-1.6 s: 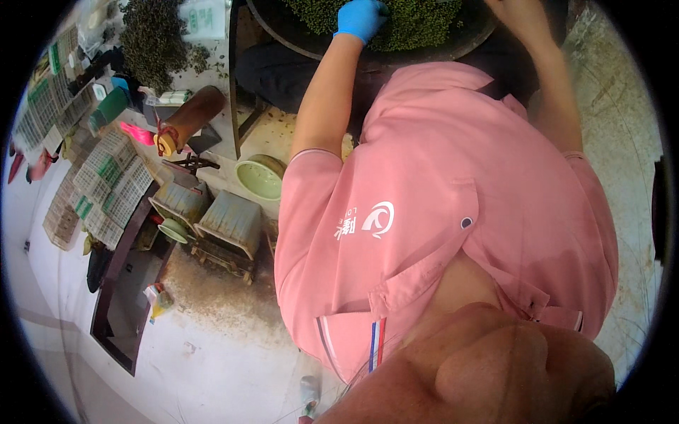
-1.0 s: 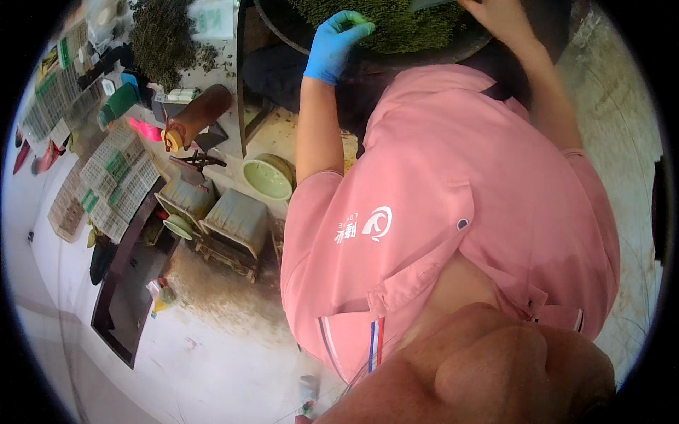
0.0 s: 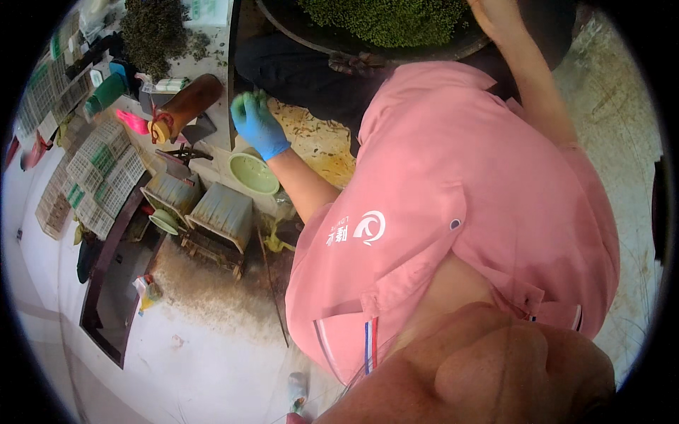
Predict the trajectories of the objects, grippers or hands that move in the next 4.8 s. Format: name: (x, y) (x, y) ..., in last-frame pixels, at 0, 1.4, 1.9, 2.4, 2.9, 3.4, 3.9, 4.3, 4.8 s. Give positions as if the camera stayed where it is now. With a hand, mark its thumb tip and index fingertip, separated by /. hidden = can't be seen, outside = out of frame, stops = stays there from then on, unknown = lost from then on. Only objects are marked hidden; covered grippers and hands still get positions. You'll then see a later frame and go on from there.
small clear plastic bag: hidden hidden hidden outside (393, 3) (398, 9) (397, 11) (393, 19) (386, 6)
bunch of green peppercorn sprigs: hidden hidden hidden (380, 16) (373, 0) (389, 9) (392, 13) (391, 22) (385, 10)
left hand: (258, 98)/(255, 95) (236, 27)/(246, 9) (445, 38)/(431, 8) (399, 33)/(395, 10) (388, 21)/outside (393, 16)/outside (390, 11)/outside (387, 9)/outside (385, 10)/outside
right hand: outside outside outside (439, 3)/(445, 2) (406, 12)/(402, 8) (409, 20)/(406, 17) (415, 25)/(414, 23) (420, 22)/(414, 17) (419, 14)/(416, 14)

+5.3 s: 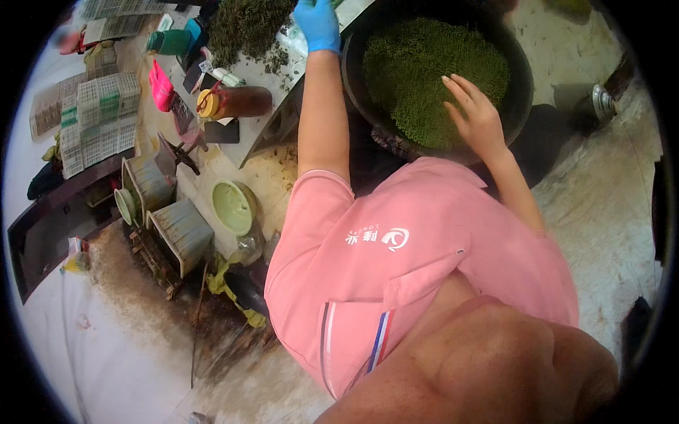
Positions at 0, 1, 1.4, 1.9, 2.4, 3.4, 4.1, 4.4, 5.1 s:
small clear plastic bag: hidden (438, 117) (439, 133) (464, 129) (498, 109) (440, 103) (428, 108) (433, 114) (445, 99)
bunch of green peppercorn sprigs: hidden hidden hidden hidden hidden (427, 93) (427, 100) (431, 116) (441, 105)
left hand: outside (420, 113)/(424, 106) (417, 116)/(416, 109) (454, 125)/(459, 117) (446, 150)/(451, 133) (432, 109)/(441, 91) (424, 108)/(428, 89) (443, 101)/(444, 87) (424, 112)/(423, 101)
right hand: (450, 105)/(447, 80) (456, 127)/(454, 120) (456, 133)/(458, 131) (477, 129)/(470, 118) (514, 123)/(517, 119) (447, 114)/(452, 115) (436, 114)/(438, 113) (445, 119)/(445, 116) (454, 116)/(458, 119)

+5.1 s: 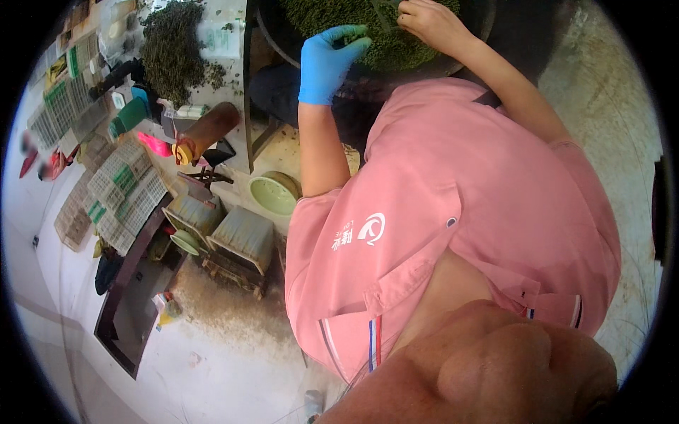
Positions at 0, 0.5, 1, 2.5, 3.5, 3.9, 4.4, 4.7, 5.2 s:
small clear plastic bag: (386, 15) (378, 37) outside hidden hidden hidden hidden hidden hidden
small clear plastic bag: hidden hidden hidden (194, 74) (390, 47) (415, 29) (449, 5) (445, 4) (398, 12)
bunch of green peppercorn sprigs: (386, 23) (378, 41) outside hidden hidden hidden hidden hidden hidden
left hand: (370, 43)/(364, 31) (378, 28)/(360, 14) outside (215, 69)/(207, 69) (363, 52)/(362, 47) (401, 37)/(401, 19) (394, 51)/(392, 29) (413, 53)/(390, 22) (378, 42)/(370, 20)
right hand: (408, 28)/(414, 28) (399, 36)/(399, 34) (394, 23)/(379, 4) (414, 18)/(410, 10) (412, 46)/(419, 41) (431, 24)/(420, 19) (467, 8)/(466, 2) (465, 8)/(467, 4) (407, 23)/(412, 17)

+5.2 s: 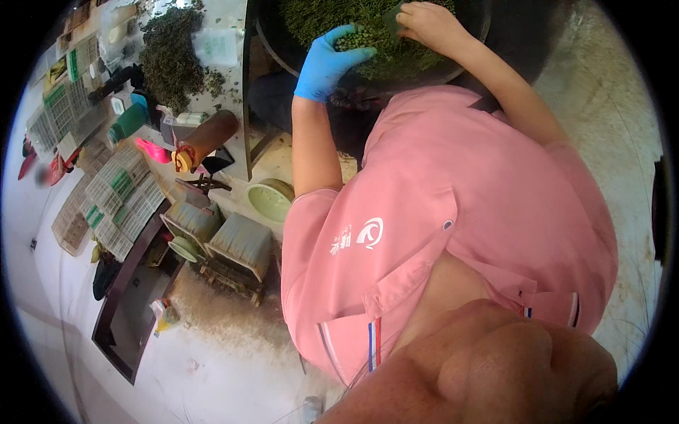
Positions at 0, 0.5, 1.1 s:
small clear plastic bag: (394, 21) (376, 34) (391, 42)
bunch of green peppercorn sprigs: (355, 41) (362, 33) (389, 45)
left hand: (375, 51)/(366, 30) (367, 35)/(352, 21) (384, 31)/outside
right hand: (402, 32)/(408, 26) (385, 36)/(391, 36) (407, 40)/(404, 38)

